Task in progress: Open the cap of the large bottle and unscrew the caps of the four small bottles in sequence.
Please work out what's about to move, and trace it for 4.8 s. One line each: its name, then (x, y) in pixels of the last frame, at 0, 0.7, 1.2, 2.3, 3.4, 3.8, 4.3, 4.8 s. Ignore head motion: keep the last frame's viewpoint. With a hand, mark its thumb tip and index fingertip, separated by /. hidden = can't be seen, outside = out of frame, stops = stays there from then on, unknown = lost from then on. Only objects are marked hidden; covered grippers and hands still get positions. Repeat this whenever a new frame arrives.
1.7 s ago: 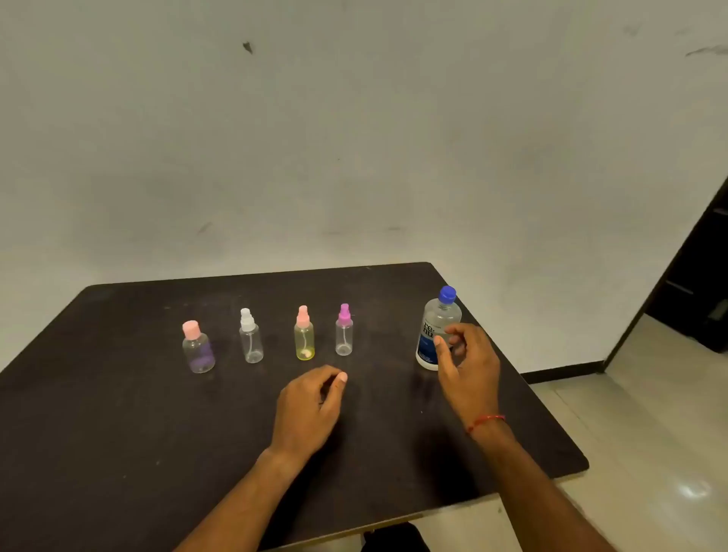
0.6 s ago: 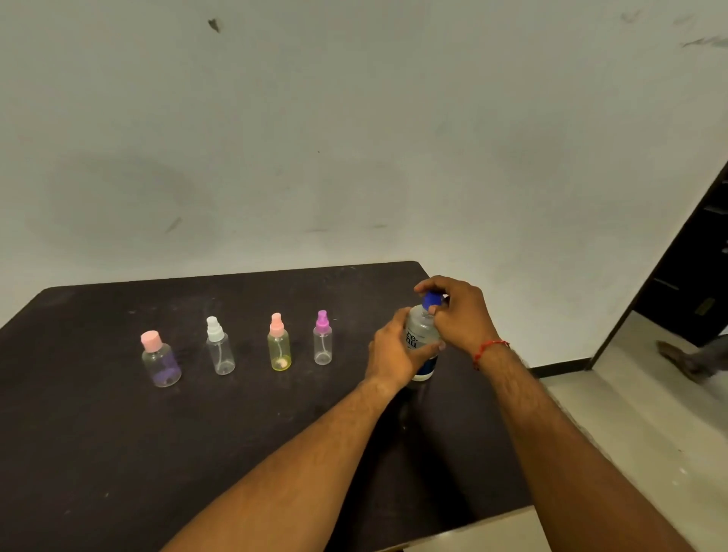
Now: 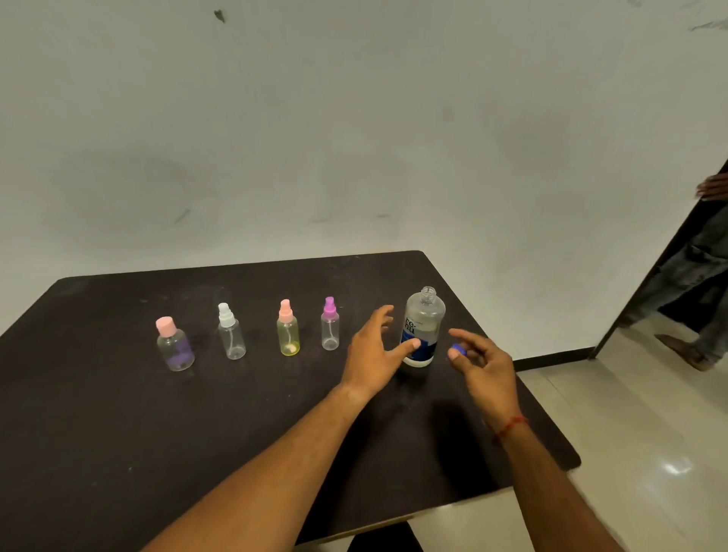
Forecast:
blue screw cap: (457, 351) (429, 385) stops
small clear bottle: (330, 332) (330, 332) (330, 332) (325, 340) (326, 327) (325, 325) (324, 323) (306, 325)
purple spray cap with tube: (330, 306) (330, 306) (330, 306) (336, 314) (368, 300) (353, 346) (352, 339) (350, 339)
left hand: (419, 341)/(392, 306) (358, 359)/(339, 333) (317, 354)/(307, 338) (341, 350)/(334, 338) (333, 333)/(327, 325) (335, 333)/(329, 320) (337, 334)/(329, 320) (309, 334)/(306, 336)
right hand: (449, 352)/(450, 333) (420, 389)/(435, 368) (322, 309)/(337, 289) (317, 326)/(328, 317) (365, 300)/(366, 295) (349, 343)/(354, 337) (344, 339)/(357, 328) (330, 317)/(336, 306)

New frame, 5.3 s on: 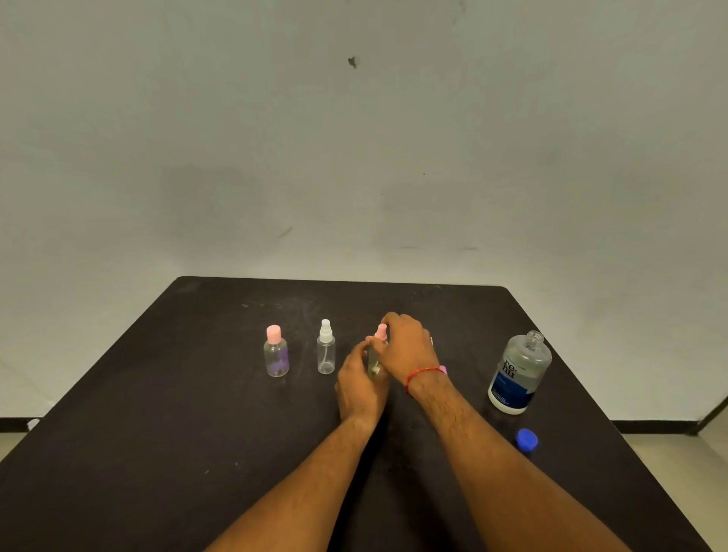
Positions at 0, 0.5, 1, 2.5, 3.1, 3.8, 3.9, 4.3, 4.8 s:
small yellow-tinted bottle: (375, 357) (374, 355) (376, 361) (361, 353) (366, 348) (359, 356) stops
pink spray cap with tube: (381, 332) (384, 330) (381, 339) (401, 372) (385, 374) hidden hidden hidden hidden
left hand: (385, 356)/(379, 344) (385, 347)/(389, 345) (389, 361)/(384, 348) (371, 357)/(363, 348) (380, 355)/(365, 350) (329, 356)/(311, 347) (337, 356)/(309, 341) (334, 354)/(331, 347) (329, 362)/(331, 348)
right hand: (372, 335)/(381, 331) (379, 330)/(385, 336) (385, 348)/(375, 345) (397, 370)/(403, 369) (380, 371)/(388, 368) (364, 348)/(370, 338) (358, 345)/(364, 335) (326, 333)/(344, 322) (325, 353)/(318, 345)

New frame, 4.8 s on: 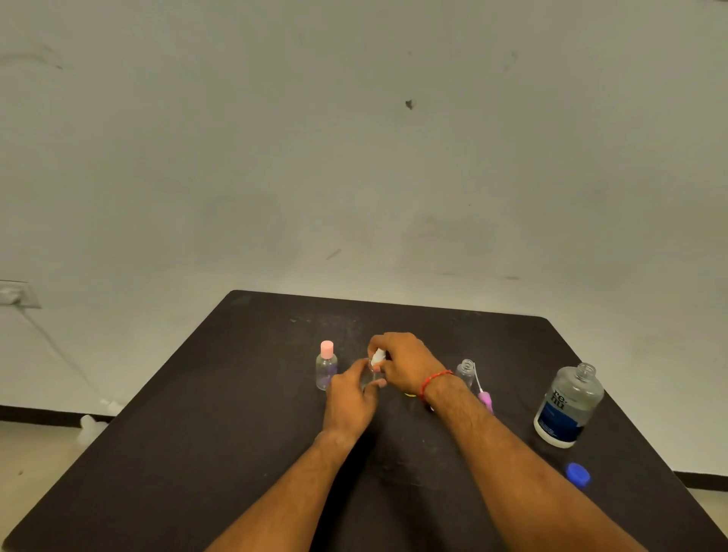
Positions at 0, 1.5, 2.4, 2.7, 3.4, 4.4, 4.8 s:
white spray cap with tube: (378, 357) (387, 336) (385, 391) (383, 393) hidden (373, 400) (373, 400)
small purple-tinted bottle: (326, 372) (326, 372) (326, 372) (326, 372) (326, 372) (309, 366) (307, 365)
left hand: (379, 380)/(381, 366) (371, 376)/(369, 366) (371, 372)/(363, 364) (376, 378)/(365, 367) (336, 372)/(310, 353) (320, 360)/(322, 358) (321, 366)/(322, 357)
right hand: (377, 370)/(371, 362) (386, 346)/(377, 335) (379, 388)/(387, 382) (373, 389)/(386, 386) (340, 356)/(347, 350) (313, 364)/(300, 350) (312, 362)/(299, 346)

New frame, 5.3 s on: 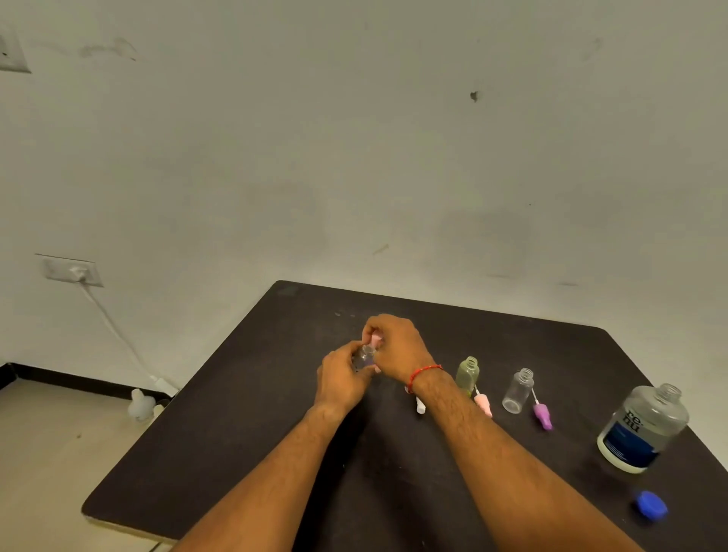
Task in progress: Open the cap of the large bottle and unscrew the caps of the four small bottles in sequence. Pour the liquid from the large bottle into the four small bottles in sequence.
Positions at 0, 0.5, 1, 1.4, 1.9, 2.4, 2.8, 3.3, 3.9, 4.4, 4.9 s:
large clear bottle with blue label: (643, 429) (643, 429) (643, 429) (643, 429) (643, 429) (643, 429) (643, 429) (628, 416) (598, 367) (600, 364) (602, 360)
small clear bottle: (519, 392) (519, 392) (519, 392) (519, 392) (519, 392) (519, 392) (519, 392) (531, 375) (530, 361) (534, 363) (533, 367)
pink round cap: (374, 339) (376, 353) (377, 366) (379, 377) stops
left hand: (377, 367)/(372, 349) (364, 370)/(351, 351) (365, 367)/(355, 347) (369, 371)/(354, 345) (440, 377)/(438, 367) (544, 417)/(516, 387) (545, 400)/(499, 365) (549, 377)/(539, 362) (551, 370)/(537, 352) (557, 371)/(546, 353) (555, 372)/(544, 352)
right hand: (378, 354)/(365, 345) (378, 367)/(378, 364) (380, 369)/(378, 371) (383, 373)/(385, 361) (488, 419)/(494, 409) (613, 438)/(635, 434) (623, 425)/(687, 413) (596, 416)/(640, 387) (581, 387)/(595, 336) (583, 381)/(592, 325) (592, 372)/(590, 317)

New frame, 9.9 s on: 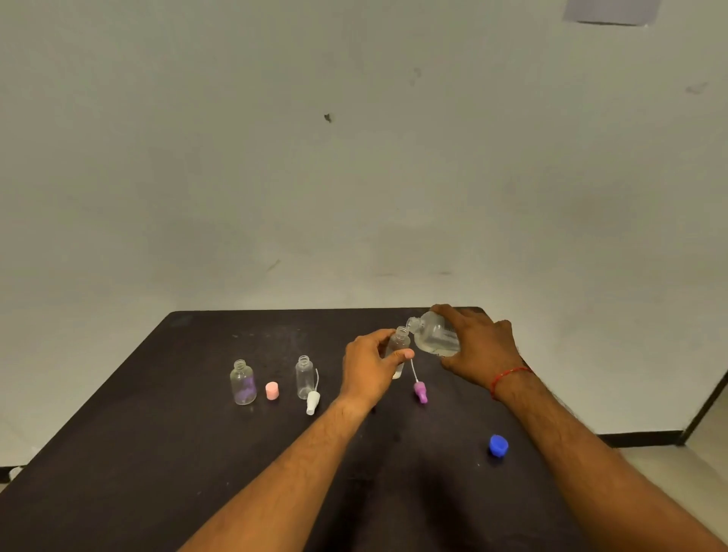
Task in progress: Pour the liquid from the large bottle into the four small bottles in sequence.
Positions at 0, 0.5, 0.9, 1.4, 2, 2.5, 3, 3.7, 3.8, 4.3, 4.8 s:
large clear bottle with blue label: (444, 338) (470, 363) (474, 369) (470, 371) (465, 363) (443, 350) (423, 338) (424, 331) stops
small clear bottle: (398, 351) (397, 373) stops
small yellow-tinted bottle: hidden (351, 371) (351, 371) (351, 371) (352, 369) (365, 349) (374, 353) stops
left hand: (413, 351)/(405, 334) (408, 373)/(401, 360) (408, 376)/(402, 366) (401, 369)/(384, 351) (361, 374)/(342, 357) (376, 350)/(369, 339) (387, 355)/(378, 338) stops
right hand: (440, 355)/(434, 308) (450, 376)/(470, 340) (452, 378)/(475, 343) (448, 380)/(472, 344) (443, 375)/(466, 339) (426, 369)/(440, 324) (411, 359)/(415, 310) (419, 348)/(410, 296) (421, 347)/(410, 295) (429, 344)/(410, 294) (430, 343)/(409, 293)

